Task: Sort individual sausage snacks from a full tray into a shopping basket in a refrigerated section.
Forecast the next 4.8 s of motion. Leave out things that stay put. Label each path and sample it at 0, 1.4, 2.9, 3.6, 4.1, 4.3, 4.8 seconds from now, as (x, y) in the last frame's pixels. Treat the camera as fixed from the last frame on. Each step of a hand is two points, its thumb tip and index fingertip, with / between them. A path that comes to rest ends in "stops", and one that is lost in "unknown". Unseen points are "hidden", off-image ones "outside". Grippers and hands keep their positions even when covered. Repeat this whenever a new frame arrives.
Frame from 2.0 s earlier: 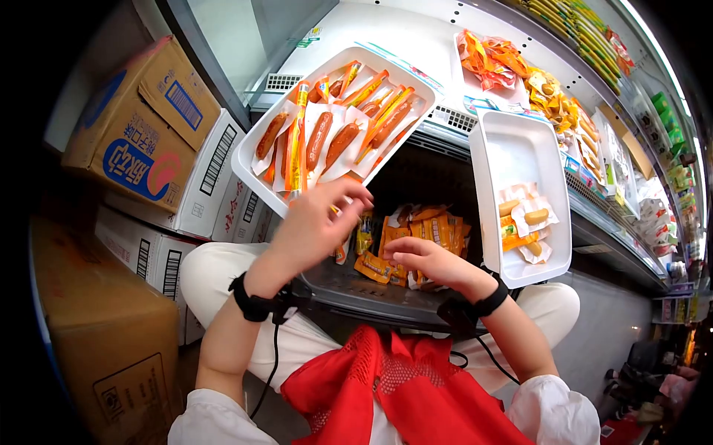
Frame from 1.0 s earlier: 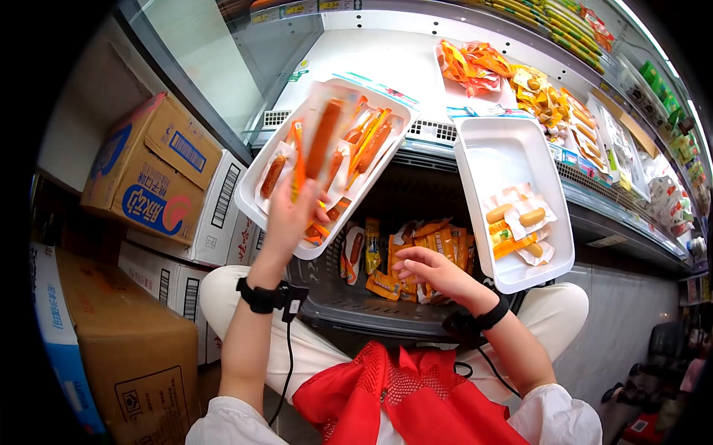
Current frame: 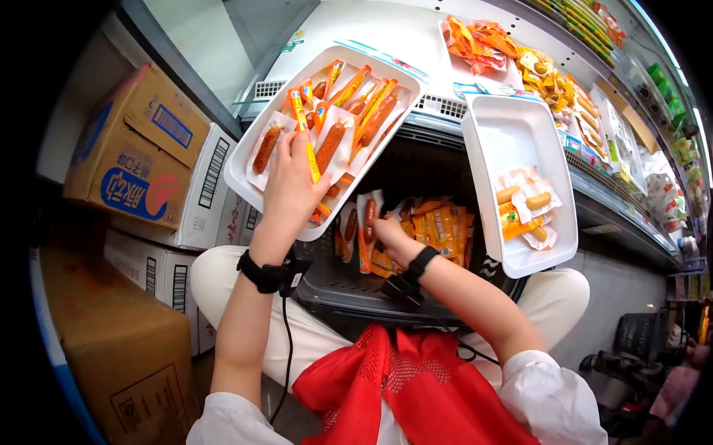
long yellow and pink sausage pack: (305, 139) (385, 247) hidden hidden (366, 214) stops
small orange sausage packet: (266, 148) (281, 144) (404, 249) (449, 240) (437, 231) stops
yellow-backed sausage pack: (330, 147) (330, 147) (330, 147) (330, 147) (330, 147) (334, 145) (315, 108)
left hand: (321, 169)/(306, 129) (273, 160)/(261, 131) (400, 207)/(417, 222) (459, 236)/(446, 217) (356, 129)/(340, 131) (329, 158)/(309, 139) (312, 125)/(305, 107)
right hand: (366, 220)/(368, 221) (390, 238)/(385, 231) (444, 276)/(440, 267) (432, 292)/(429, 283) (418, 282)/(413, 275) (410, 276)/(405, 270) (407, 269)/(400, 265)

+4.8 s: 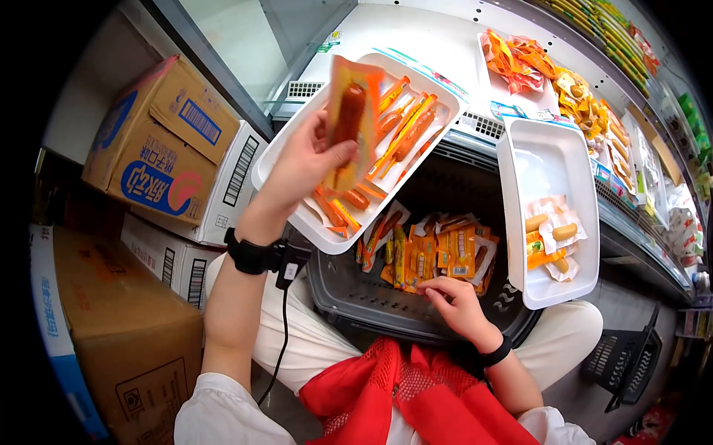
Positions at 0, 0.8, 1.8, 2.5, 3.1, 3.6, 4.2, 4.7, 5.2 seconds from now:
yellow-backed sausage pack: (351, 120) (454, 266) (427, 267) (397, 263) stops
left hand: (348, 139)/(341, 118) (444, 269)/(449, 260) (402, 175)/(410, 156) (381, 127)/(390, 118) (254, 103)/(267, 92) (268, 87)/(286, 72) (319, 88)/(332, 76) (293, 88)/(309, 78) (262, 98)/(277, 85)
right hand: (429, 292)/(422, 287) (489, 238)/(482, 237) (435, 260)/(430, 250) (411, 264)/(413, 262) (392, 279)/(396, 273) (384, 278)/(381, 274) (464, 251)/(464, 249) (433, 241)/(440, 234) (414, 242)/(417, 239)

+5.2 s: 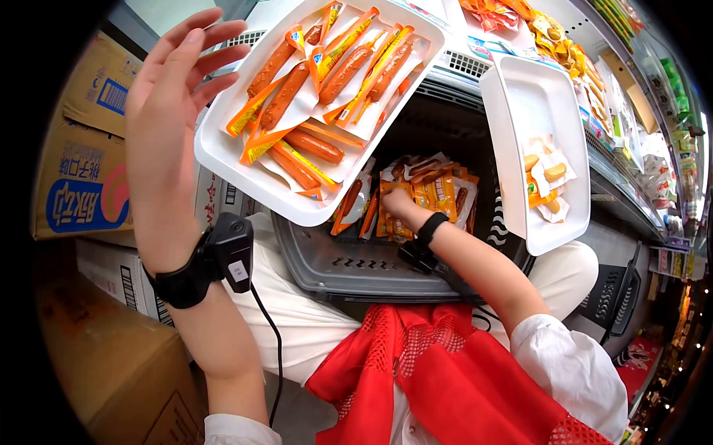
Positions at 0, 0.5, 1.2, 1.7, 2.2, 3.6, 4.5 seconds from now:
left hand: (198, 32)/(219, 16) (143, 52)/(165, 31) (146, 55)/(159, 43) (132, 63)/(148, 49) (151, 41)/(167, 28) (129, 60)/(150, 42) (214, 20)/(236, 7)
right hand: (388, 189)/(390, 186) (363, 200)/(367, 199) (367, 201)/(364, 194) (367, 172)/(365, 160) (381, 169)/(383, 164) (359, 202)/(357, 202) (383, 182)/(380, 179)

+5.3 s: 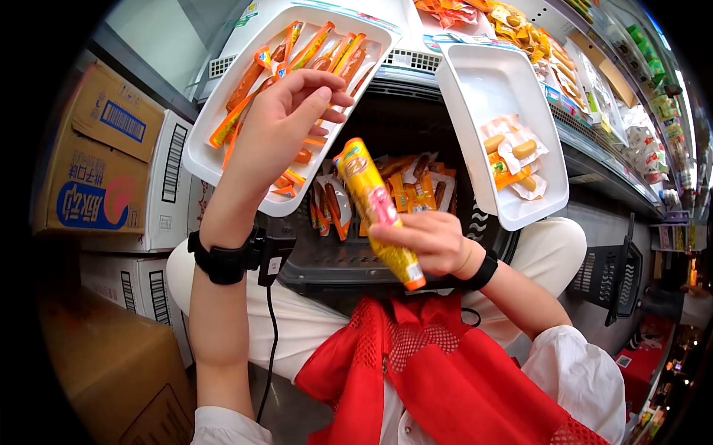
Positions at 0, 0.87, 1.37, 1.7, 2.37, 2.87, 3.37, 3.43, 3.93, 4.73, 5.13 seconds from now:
long yellow and pink sausage pack: (379, 211) (250, 110) (194, 146) (183, 141) (182, 140) (198, 133) (208, 134) (216, 128) (352, 135) (332, 195) (330, 197)
left hand: (324, 84)/(340, 81) (217, 57)/(236, 45) (183, 82)/(212, 62) (178, 68)/(207, 50) (173, 74)/(200, 55) (180, 81)/(204, 63) (187, 81)/(213, 65) (193, 76)/(220, 61) (353, 107)/(353, 89) (268, 77)/(279, 60) (271, 79)/(280, 78)
right hand: (404, 241)/(384, 227) (360, 207)/(357, 193) (321, 221)/(338, 195) (314, 198)/(315, 189) (357, 176)/(363, 168) (422, 190)/(431, 185) (419, 176)/(431, 166) (413, 176)/(423, 167) (351, 196)/(337, 170) (327, 206)/(332, 204) (334, 208)/(346, 199)

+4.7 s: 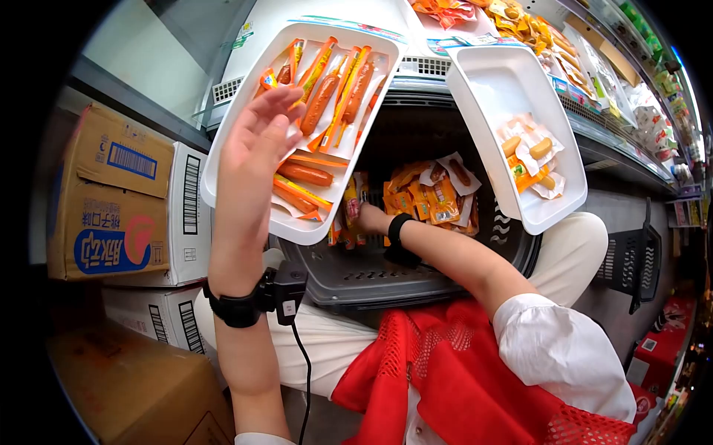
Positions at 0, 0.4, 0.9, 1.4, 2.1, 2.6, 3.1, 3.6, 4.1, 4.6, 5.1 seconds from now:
yellow and pink sausage pack: (305, 174) (305, 174) (311, 170) (309, 131) (435, 178) (418, 216) (413, 231) (358, 217) (365, 206) stops
yellow and green sausage pack: (270, 134) (270, 134) (270, 134) (270, 134) (270, 134) (270, 134) (270, 134) (270, 134) (265, 136) (267, 91) (469, 214)
left hand: (281, 110)/(289, 89) (282, 107)/(291, 104) (302, 177)/(314, 164) (341, 130)/(317, 101) (410, 194)/(406, 184) (412, 201)/(420, 198) (400, 241)/(392, 223) (279, 192)/(289, 173) (266, 184)/(260, 160) (251, 134)/(243, 135) (447, 211)/(460, 209)
right hand: (350, 221)/(354, 218) (358, 225)/(369, 214) (418, 243)/(415, 216) (431, 248)/(416, 210) (476, 165)/(459, 156) (454, 245)/(442, 240) (414, 239)/(409, 231) (346, 216)/(350, 207) (422, 199)/(414, 188) (433, 227)/(419, 216) (455, 244)/(437, 195)

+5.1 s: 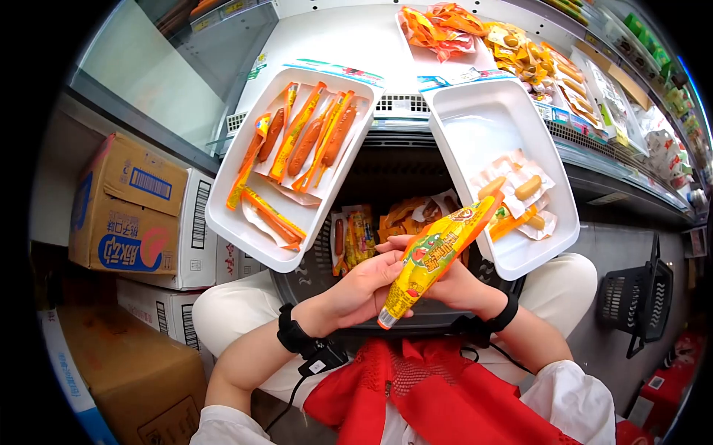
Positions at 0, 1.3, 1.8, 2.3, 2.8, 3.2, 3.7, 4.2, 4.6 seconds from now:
yellow and green sausage pack: (436, 257) (399, 251) (401, 266) (342, 242) stops
yellow and pink sausage pack: (305, 146) (305, 146) (305, 146) (305, 146) (314, 135) (298, 122) (359, 168) (428, 219) (399, 215)
left hand: (398, 255)/(417, 253) (408, 246)/(412, 235) (288, 184)/(278, 140) (274, 165)/(273, 150) (311, 162)/(307, 153) (273, 137)/(267, 135) (300, 178)/(304, 170) (363, 234)/(361, 205) (325, 201)/(318, 169)
right hand: (407, 286)/(397, 238) (420, 263)/(411, 255) (413, 268)/(407, 275) (353, 263)/(355, 250) (407, 275)/(399, 264) (404, 277)/(396, 265) (389, 247)/(372, 212) (428, 229)/(427, 207) (435, 233)/(430, 215)

